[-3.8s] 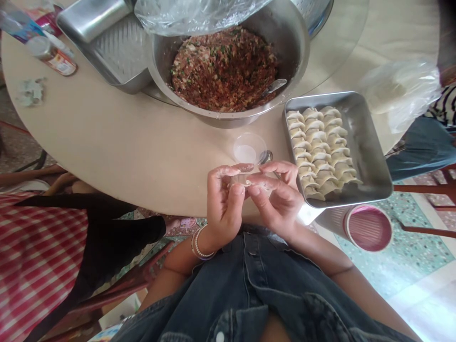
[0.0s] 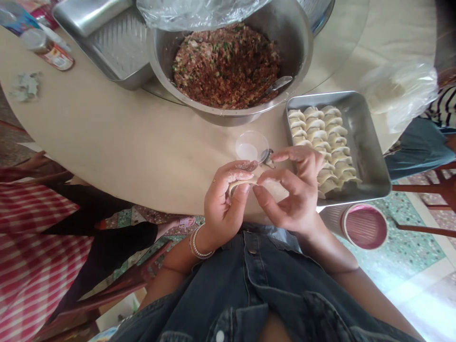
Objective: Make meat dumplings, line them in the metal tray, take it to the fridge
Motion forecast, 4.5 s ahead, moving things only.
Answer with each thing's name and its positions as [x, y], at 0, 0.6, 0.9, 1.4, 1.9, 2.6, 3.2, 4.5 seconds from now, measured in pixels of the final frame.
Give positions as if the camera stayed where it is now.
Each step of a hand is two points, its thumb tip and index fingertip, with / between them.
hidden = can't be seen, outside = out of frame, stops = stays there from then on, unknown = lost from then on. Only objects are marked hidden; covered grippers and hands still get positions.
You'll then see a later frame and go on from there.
pleated dumpling: [242, 183] [240, 184] [238, 184] [236, 184] [241, 184] [238, 182] [244, 187] [264, 207]
left hand: [245, 187]/[253, 177] [244, 186]/[251, 179] [242, 185]/[251, 177] [240, 186]/[249, 177] [251, 190]/[253, 178] [242, 186]/[247, 177] [235, 191]/[246, 164] [253, 177]/[282, 184]
right hand: [259, 186]/[258, 182] [258, 183]/[256, 178] [261, 189]/[257, 187] [270, 198]/[265, 193] [262, 178]/[261, 178] [237, 237]/[254, 175] [256, 190]/[255, 184] [259, 228]/[243, 217]

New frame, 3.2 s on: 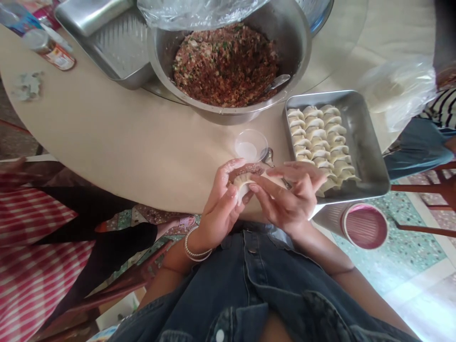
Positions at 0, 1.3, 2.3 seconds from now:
pleated dumpling: [243, 184] [256, 206] [338, 180]
left hand: [234, 187]/[245, 161] [252, 174]/[281, 181] [219, 168]/[232, 160]
right hand: [255, 187]/[254, 181] [258, 225]/[242, 214] [359, 179]/[347, 182]

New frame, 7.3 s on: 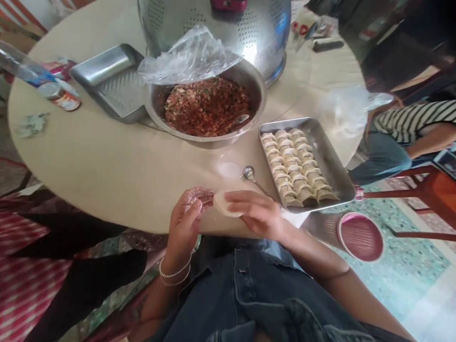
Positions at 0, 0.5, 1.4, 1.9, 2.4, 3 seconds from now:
round dumpling wrapper: [227, 202] [218, 206] [220, 208] [206, 195] [199, 190] [198, 186]
left hand: [202, 197]/[206, 192] [211, 213]/[211, 205] [221, 216]/[222, 213] [194, 190]/[199, 195] [190, 185]/[189, 170] [182, 182]/[191, 169]
right hand: [238, 217]/[226, 217] [230, 222]/[225, 221] [224, 211]/[222, 212] [226, 215]/[223, 192] [258, 153]/[255, 124] unknown

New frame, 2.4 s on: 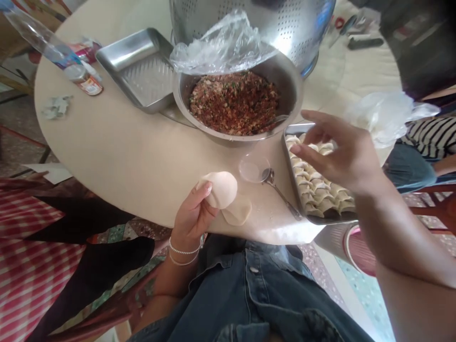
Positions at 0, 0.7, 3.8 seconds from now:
round dumpling wrapper: [219, 189] [220, 185] [241, 186]
metal filling spoon: [279, 120] hidden [289, 122]
left hand: [210, 183]/[211, 168] [204, 179]/[215, 166] [223, 175]/[243, 168]

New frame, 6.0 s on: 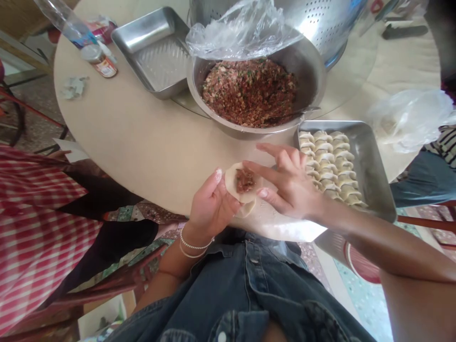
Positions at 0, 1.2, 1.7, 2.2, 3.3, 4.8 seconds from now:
round dumpling wrapper: [243, 181] [240, 180] [251, 189] [262, 196] [272, 195] [267, 182]
left hand: [222, 168]/[251, 162] [217, 168]/[246, 167] [228, 171]/[262, 170] [241, 178]/[271, 180] [256, 197]/[279, 185] [279, 206]/[258, 158]
right hand: [259, 195]/[244, 165] [251, 232]/[235, 198] [273, 226]/[261, 206] [273, 208]/[273, 212] [273, 199]/[273, 185] [269, 185]/[271, 171]

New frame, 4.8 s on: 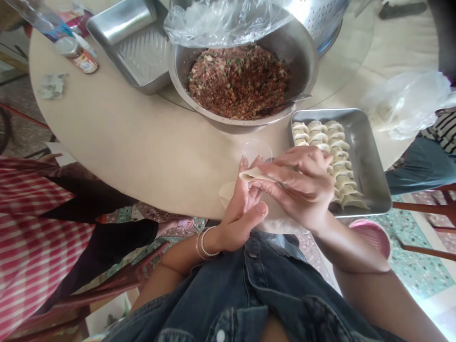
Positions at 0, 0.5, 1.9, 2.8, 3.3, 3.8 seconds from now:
round dumpling wrapper: [256, 177] [262, 185] [252, 190] [248, 186] [263, 199] [264, 208]
left hand: [269, 201]/[248, 152] [264, 209]/[260, 167] [253, 187]/[256, 184] [252, 181]/[255, 185] [251, 175]/[274, 168] [259, 182]/[294, 202]
right hand: [260, 179]/[258, 165] [259, 185]/[260, 169] [240, 236]/[260, 168] [245, 224]/[265, 172] [275, 195]/[273, 187] [259, 219]/[260, 212]

